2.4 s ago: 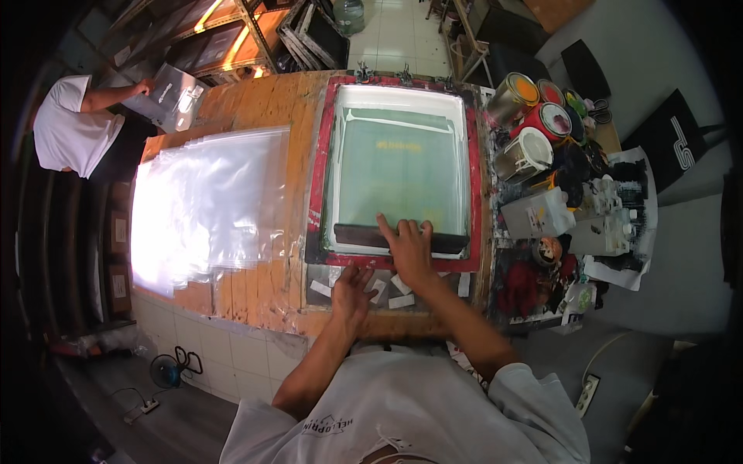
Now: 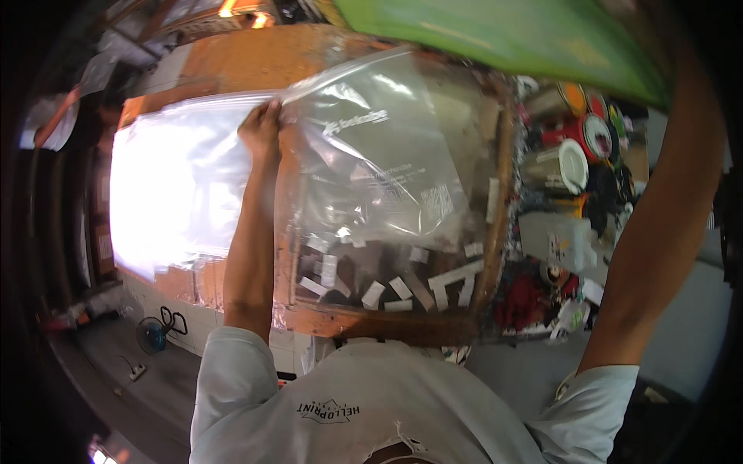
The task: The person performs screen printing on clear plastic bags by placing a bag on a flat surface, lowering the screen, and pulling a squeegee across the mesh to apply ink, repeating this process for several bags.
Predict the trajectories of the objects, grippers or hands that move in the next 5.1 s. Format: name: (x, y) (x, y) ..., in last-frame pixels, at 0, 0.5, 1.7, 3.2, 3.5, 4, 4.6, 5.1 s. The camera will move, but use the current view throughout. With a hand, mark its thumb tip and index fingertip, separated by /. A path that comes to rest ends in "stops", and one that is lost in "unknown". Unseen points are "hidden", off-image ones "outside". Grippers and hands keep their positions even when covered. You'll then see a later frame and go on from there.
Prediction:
red-framed printing screen with green mesh: hidden (451, 22) (482, 20) (409, 158) stops
long black squeegee: hidden outside hidden (432, 165) (424, 70) (412, 234) (410, 208) (424, 89)
clear plastic bag: (374, 151) (184, 145) hidden hidden hidden hidden hidden hidden
clear plastic bag: hidden (182, 197) (427, 162) hidden hidden hidden hidden hidden
left hand: (276, 101)/(274, 102) (165, 198)/(152, 199) (425, 209)/(420, 178) (343, 268)/(358, 267) (352, 271)/(356, 269) (353, 267)/(362, 261) (352, 262)/(359, 252) (349, 269)/(356, 264)

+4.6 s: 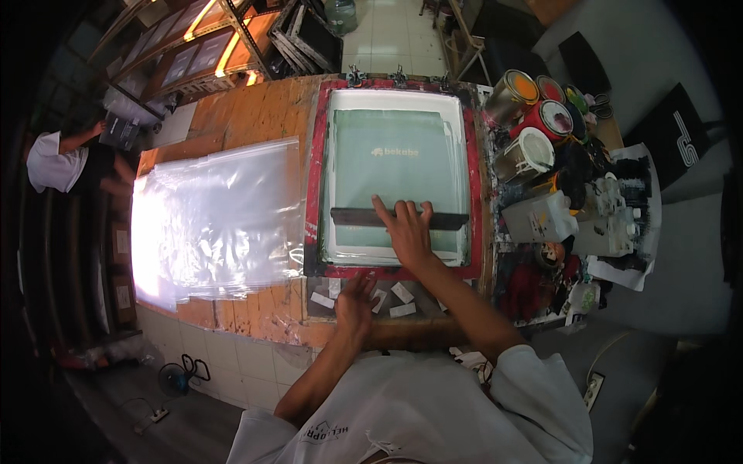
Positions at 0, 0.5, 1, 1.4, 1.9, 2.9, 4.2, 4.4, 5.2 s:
red-framed printing screen with green mesh: (396, 177) (396, 177) (395, 172) (388, 126) (355, 33) (391, 56) (416, 86) (404, 163) (394, 176)
long black squeegee: (399, 219) (397, 117) (405, 240) (420, 90) outside outside (431, 45) (410, 215) (397, 214)
clear plastic bag: hidden hidden hidden (386, 187) (390, 171) hidden hidden hidden hidden
clear plastic bag: hidden hidden hidden hidden hidden (349, 193) (391, 189) hidden hidden
left hand: (355, 276)/(362, 270) (354, 282)/(360, 279) (353, 278)/(354, 274) (335, 163)/(341, 152) (353, 119)/(352, 116) (390, 218)/(382, 192) (404, 244)/(394, 215) (346, 275)/(345, 255) (352, 274)/(357, 273)
right hand: (394, 223)/(377, 198) (389, 129)/(376, 99) (387, 254)/(380, 221) (377, 111)/(407, 79) outside/(422, 7) outside (366, 38)/(399, 48) (383, 218)/(380, 180) (392, 217)/(373, 194)

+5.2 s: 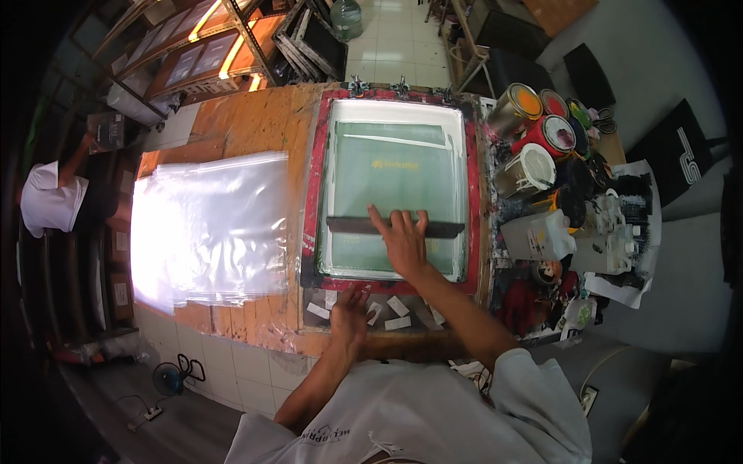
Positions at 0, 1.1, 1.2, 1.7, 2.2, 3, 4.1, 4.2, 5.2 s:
red-framed printing screen with green mesh: (394, 189) (388, 189) (388, 191) (379, 160) (374, 62) (395, 72) (382, 80) (385, 82) (396, 192)
long black squeegee: (395, 227) (400, 219) (400, 257) (415, 126) (402, 5) (391, 6) (341, 19) (343, 22) (396, 260)
clear plastic bag: hidden hidden hidden (378, 225) (390, 186) hidden hidden hidden hidden
clear plastic bag: hidden hidden hidden hidden hidden (240, 225) (389, 204) (389, 204) hidden
left hand: (349, 285)/(354, 284) (355, 291)/(352, 286) (353, 289)/(351, 283) (322, 181)/(323, 158) (351, 131)/(350, 128) (261, 239)/(241, 225) (405, 267)/(398, 241) (405, 267)/(398, 242) (347, 282)/(356, 281)
right hand: (390, 231)/(372, 207) (399, 224)/(374, 198) (398, 260)/(374, 232) (365, 128)/(391, 89) outside/(403, 2) (379, 2)/outside outside/(404, 23) (397, 3)/(406, 30) (390, 260)/(372, 237)

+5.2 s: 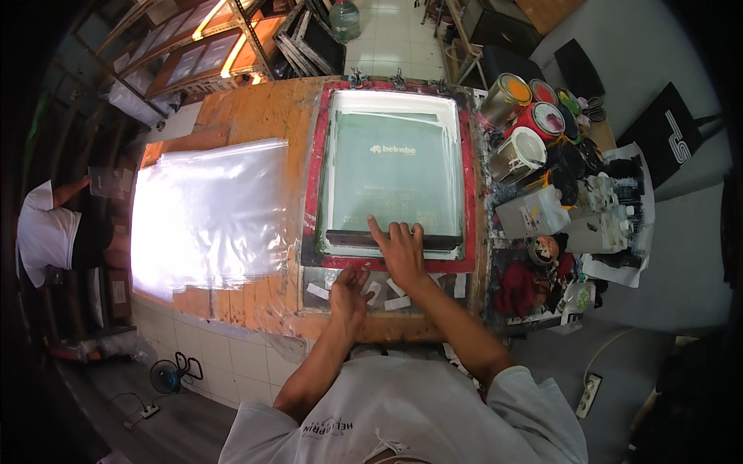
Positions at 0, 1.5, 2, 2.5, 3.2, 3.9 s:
red-framed printing screen with green mesh: (394, 174) (382, 154) hidden hidden (409, 45) (388, 48)
long black squeegee: (395, 240) (406, 194) hidden hidden outside hidden
clear plastic bag: hidden hidden (391, 185) (372, 173) hidden hidden
clear plastic bag: hidden hidden hidden hidden (297, 205) (386, 177)
left hand: (346, 263)/(355, 265) (340, 245)/(337, 227) (344, 117)/(331, 108) (293, 131)/(290, 131) (350, 224)/(342, 199) (403, 227)/(391, 201)
right hand: (389, 241)/(371, 217) (376, 211)/(383, 162) unknown

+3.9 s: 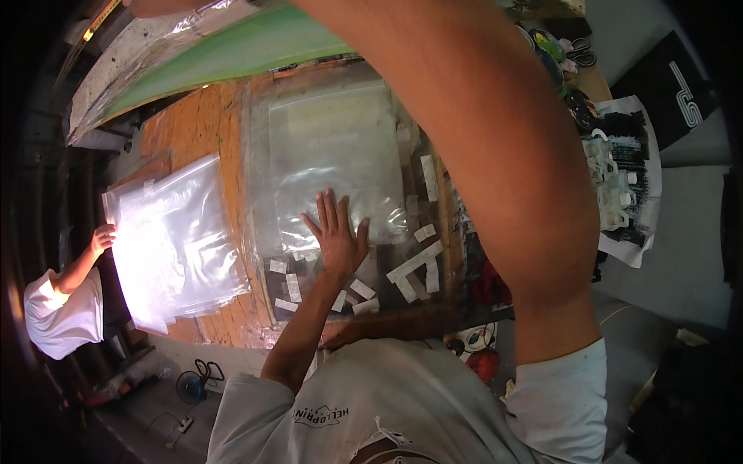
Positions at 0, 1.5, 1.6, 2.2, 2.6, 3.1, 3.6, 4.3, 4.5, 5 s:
red-framed printing screen with green mesh: (250, 49) (335, 166) (335, 166) (335, 166) (335, 166) (323, 171) (258, 167) (225, 58) (254, 40) (282, 40)
long black squeegee: hidden (353, 237) (354, 241) (337, 120) (337, 78) (341, 214) (265, 164) outside outside outside
clear plastic bag: (334, 168) hidden hidden hidden hidden hidden (285, 240) (338, 167) (283, 168) hidden
left hand: (364, 220)/(344, 194) (310, 272)/(324, 266) (311, 273)/(324, 267) (316, 279)/(320, 279) (316, 283)/(320, 283) (309, 280)/(312, 276) (237, 241)/(236, 217) (266, 113)/(271, 111) (195, 173)/(198, 172) (249, 248)/(235, 235)
right hand: outside (349, 240)/(325, 216) (350, 243)/(326, 219) (331, 126)/(308, 103) (332, 82)/(311, 60) (344, 218)/(308, 197) (217, 192)/(229, 114) (164, 3)/outside (172, 5)/outside outside

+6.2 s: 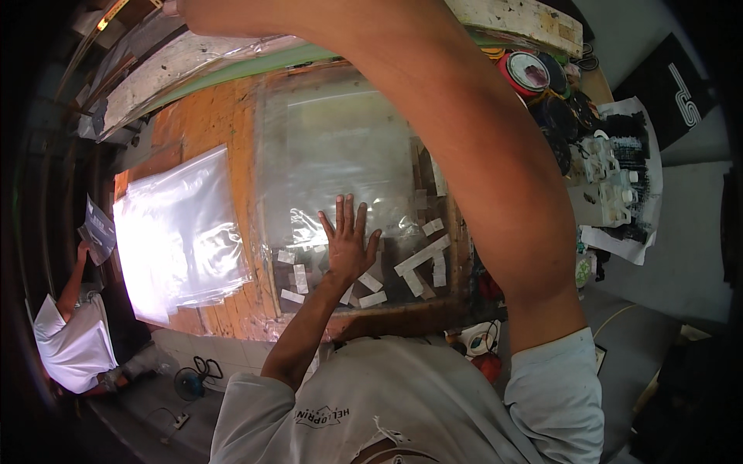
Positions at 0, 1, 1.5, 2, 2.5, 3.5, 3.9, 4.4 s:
red-framed printing screen with green mesh: (279, 49) (348, 161) (348, 161) (348, 161) (328, 162) (348, 29) (310, 29) (289, 31)
long black squeegee: (168, 21) (360, 227) (351, 169) (350, 118) (348, 235) (283, 34) outside outside
clear plastic bag: (346, 168) hidden hidden hidden hidden (303, 158) (167, 226) (124, 245)
left hand: (376, 232)/(363, 204) (318, 258)/(331, 256) (319, 269)/(328, 263) (319, 274)/(329, 271) (297, 275)/(296, 264) (268, 106)/(267, 104) (148, 228)/(145, 234) (346, 204)/(335, 177)
right hand: outside (355, 230)/(331, 205) (345, 170)/(323, 148) (342, 131)/(325, 102) (316, 251)/(302, 205) outside outside outside

